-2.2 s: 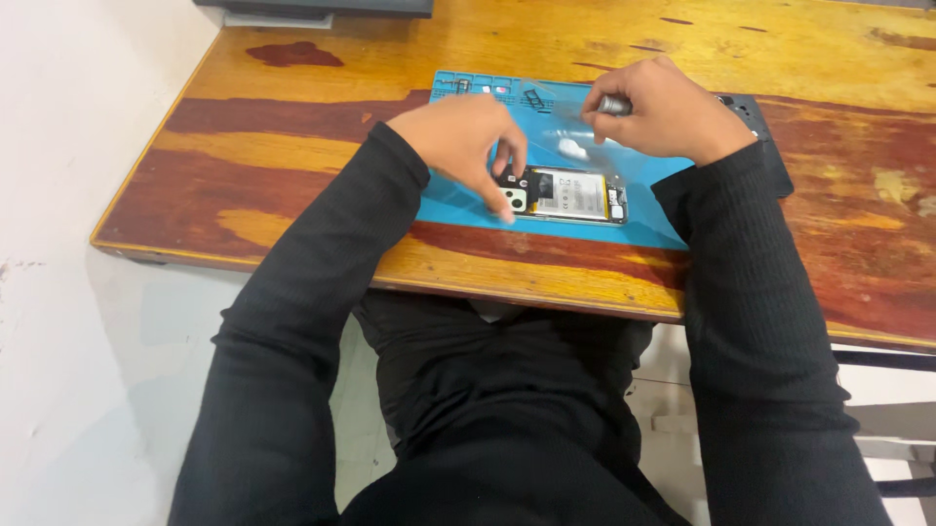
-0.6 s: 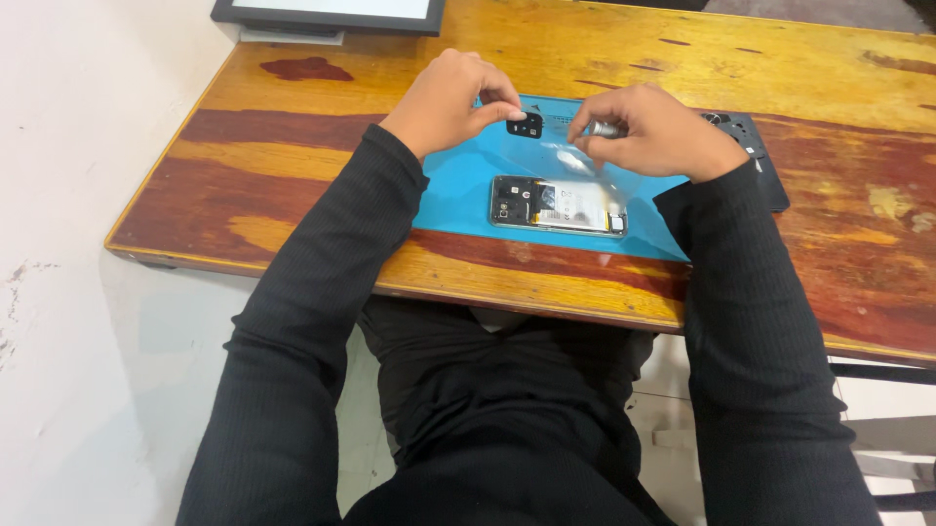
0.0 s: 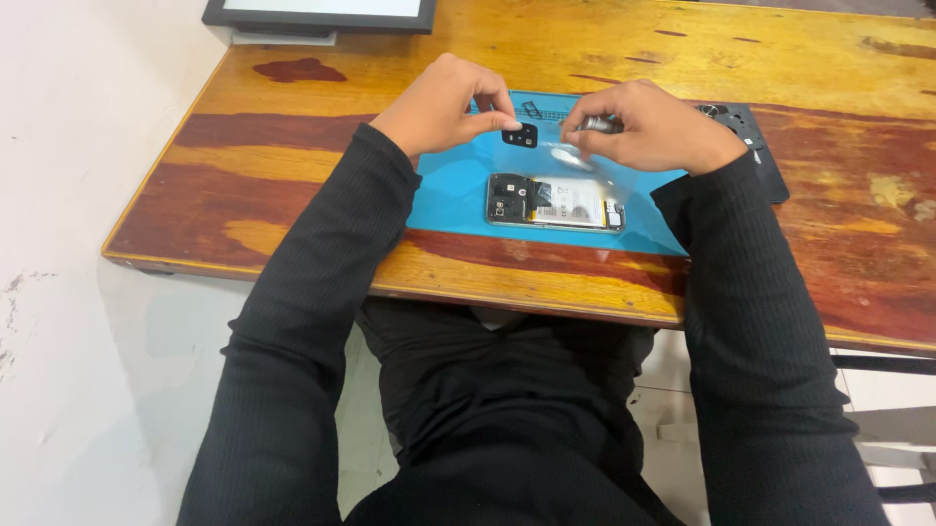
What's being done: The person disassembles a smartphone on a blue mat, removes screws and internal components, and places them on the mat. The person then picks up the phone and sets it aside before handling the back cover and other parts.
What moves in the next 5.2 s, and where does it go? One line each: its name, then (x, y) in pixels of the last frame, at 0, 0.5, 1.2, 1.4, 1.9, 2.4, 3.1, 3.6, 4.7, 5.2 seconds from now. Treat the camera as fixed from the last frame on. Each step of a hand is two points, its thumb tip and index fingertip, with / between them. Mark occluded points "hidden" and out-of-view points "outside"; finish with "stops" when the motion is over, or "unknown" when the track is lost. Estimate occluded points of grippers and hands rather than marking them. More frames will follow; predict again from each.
square camera lens cover: (519, 136) (515, 137) (520, 128) (524, 126) (543, 123) (550, 107) (545, 105) (540, 107) (548, 139) (534, 172)
clear plastic film: (567, 167) (565, 166) (560, 151) (562, 146) (572, 149) (557, 136) (565, 111) (579, 116) (575, 133) (570, 198)
left hand: (515, 128)/(507, 117) (514, 126)/(503, 107) (516, 120)/(510, 109) (520, 117)/(513, 107) (535, 135)/(532, 102) (535, 109)/(522, 100) (537, 118)/(513, 104) (518, 99)/(510, 100) (523, 140)/(517, 128) (527, 173)/(515, 159)
right hand: (578, 139)/(565, 134) (579, 137)/(566, 134) (585, 141)/(573, 130) (582, 141)/(579, 121) (556, 134)/(563, 122) (557, 128)/(574, 122) (563, 116)/(572, 113) (553, 135)/(556, 103) (556, 162)/(558, 129) (549, 190)/(546, 164)

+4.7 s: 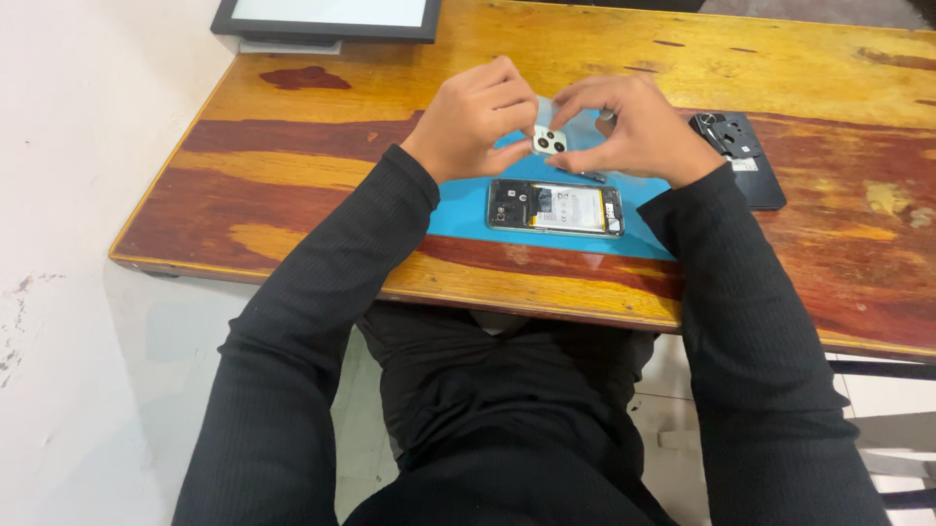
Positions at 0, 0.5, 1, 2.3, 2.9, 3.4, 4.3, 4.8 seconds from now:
square camera lens cover: (550, 140) (537, 173) (535, 162) (538, 121) (506, 182) (536, 130) (547, 118) (546, 119)
clear plastic film: (578, 134) (572, 199) (573, 198) hidden (560, 215) (562, 190) (558, 164) (557, 166)
left hand: (526, 141)/(520, 129) (529, 174)/(518, 160) (521, 173)/(508, 157) (525, 127)/(511, 116) (499, 152)/(485, 131) (521, 143)/(514, 126) (530, 123)/(520, 109) (529, 122)/(520, 108)
right hand: (558, 163)/(560, 130) (551, 191)/(548, 165) (548, 173)/(539, 156) (547, 133)/(547, 122) (526, 192)/(516, 179) (543, 142)/(540, 128) (552, 129)/(561, 124) (555, 130)/(553, 107)

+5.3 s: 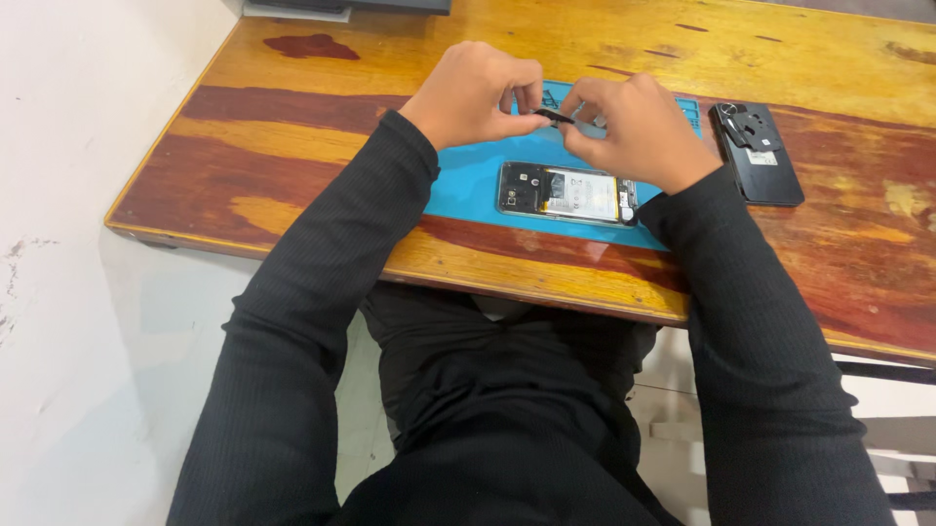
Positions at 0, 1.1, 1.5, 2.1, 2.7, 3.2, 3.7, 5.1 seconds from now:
square camera lens cover: (554, 115) (563, 116) (569, 124) (563, 110) (562, 88) (535, 134) (512, 196) (510, 200)
clear plastic film: (575, 158) (592, 160) (606, 163) (615, 153) (602, 157) (584, 190) (566, 211) (562, 217)
silver precision screwdriver: hidden (640, 104) (627, 102) (638, 127) hidden hidden hidden hidden
left hand: (545, 123)/(529, 104) (549, 98)/(551, 97) (558, 113)/(559, 103) (550, 112)/(546, 97) (554, 95)/(539, 74) (525, 53)/(514, 80) (542, 92)/(520, 106) (538, 94)/(521, 114)
right hand: (567, 133)/(570, 114) (576, 136)/(571, 110) (584, 144)/(580, 116) (579, 135)/(567, 108) (570, 106)/(552, 102) (549, 146)/(527, 130) (535, 200)/(507, 173) (510, 221)/(494, 191)

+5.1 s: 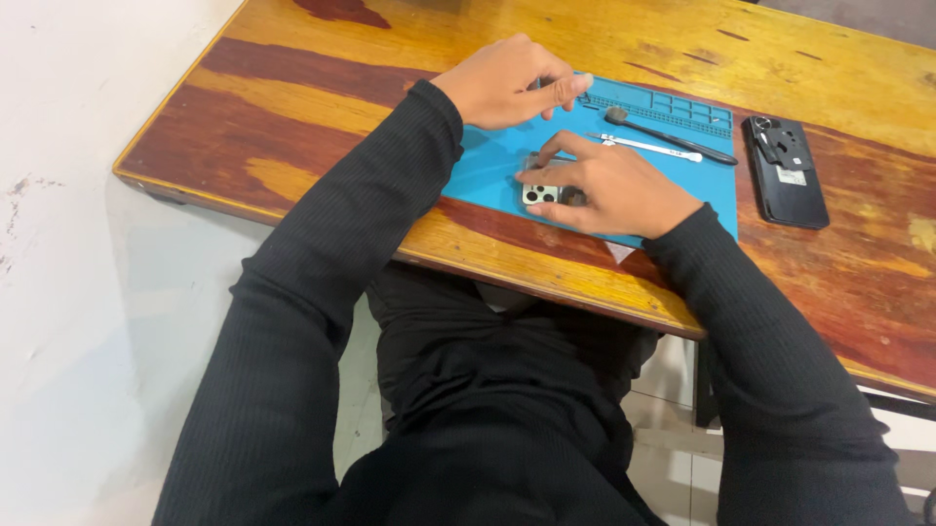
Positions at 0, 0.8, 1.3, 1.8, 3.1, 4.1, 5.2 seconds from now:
clear plastic film: (592, 216) (594, 221) (593, 221) (593, 219) (618, 202) (616, 201) (610, 204)
left hand: (585, 86)/(561, 106) (584, 84)/(561, 114) (583, 84)/(561, 114) (582, 88)/(562, 113) (591, 231)/(600, 180) (592, 232)/(607, 180) (602, 176)/(592, 160)
right hand: (539, 214)/(525, 182) (540, 213)/(532, 193) (546, 213)/(540, 191) (548, 216)/(536, 190) (658, 211)/(663, 175) (652, 178)/(655, 160) (638, 160)/(633, 149)

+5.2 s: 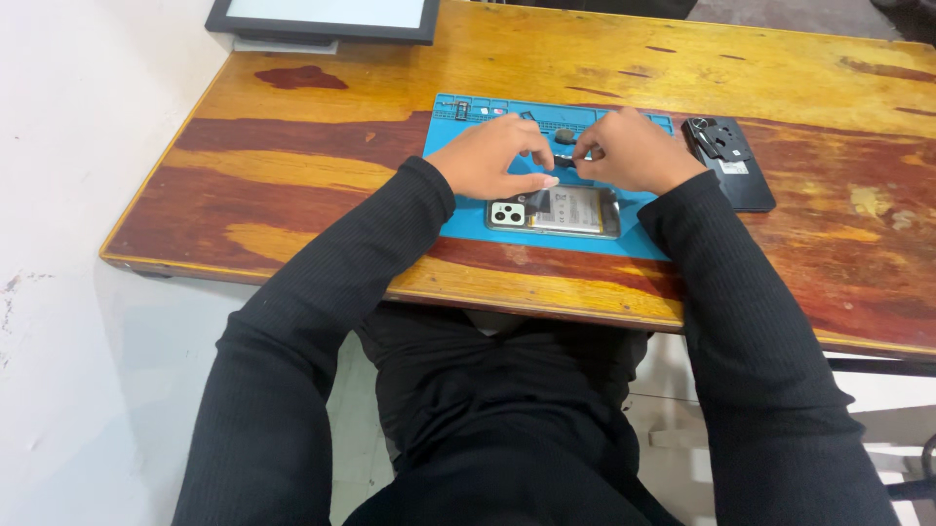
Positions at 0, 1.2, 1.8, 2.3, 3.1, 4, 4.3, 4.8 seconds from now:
silver precision screwdriver: (589, 153) (611, 117) (641, 102) (648, 127) (602, 121) (607, 128) (618, 128) (609, 132)
small black speaker module: (565, 159) (527, 108) (515, 126) (509, 134) stops
left hand: (550, 187)/(541, 173) (509, 115)/(501, 110) (505, 138)/(500, 114) (500, 148)/(500, 120) (509, 148)/(506, 129) (514, 152)/(510, 131) (508, 147)/(508, 132) (536, 193)/(534, 158)
right hand: (585, 168)/(579, 158) (571, 116)/(594, 125) (597, 82)/(638, 110) (629, 98)/(652, 104) (608, 123)/(606, 109) (611, 129)/(618, 120) (637, 132)/(643, 126) (630, 153)/(636, 138)

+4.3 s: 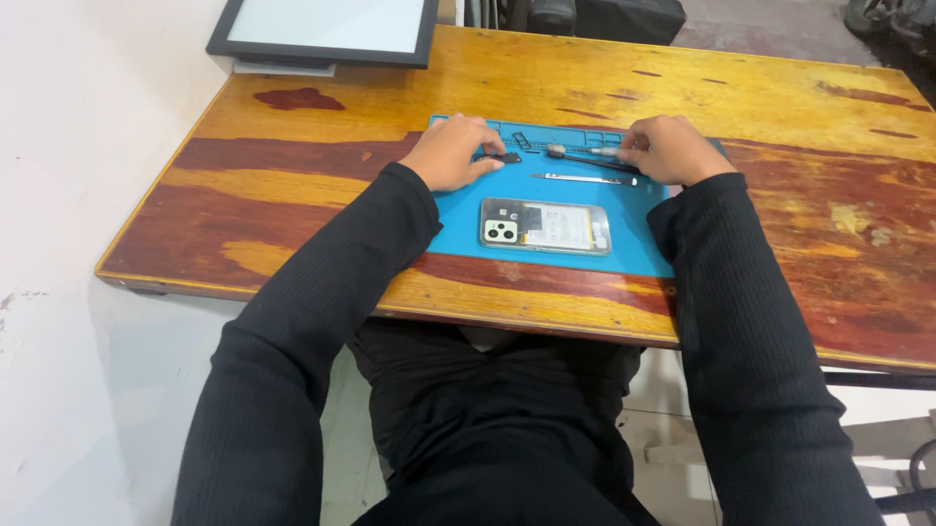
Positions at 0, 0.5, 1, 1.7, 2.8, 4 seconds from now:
black cleaning brush: (603, 164) (603, 164) (603, 167) (582, 142) (562, 197) (591, 165)
left hand: (497, 167)/(498, 153) (525, 212)/(523, 178) (526, 252)/(526, 204) (486, 236)/(502, 184) (484, 248)/(503, 193) (488, 246)/(505, 192)
right hand: (621, 154)/(626, 148) (614, 173)/(619, 160) (618, 184)/(619, 165) (601, 145)/(602, 151) (585, 196)/(597, 201) (581, 180)/(577, 167)

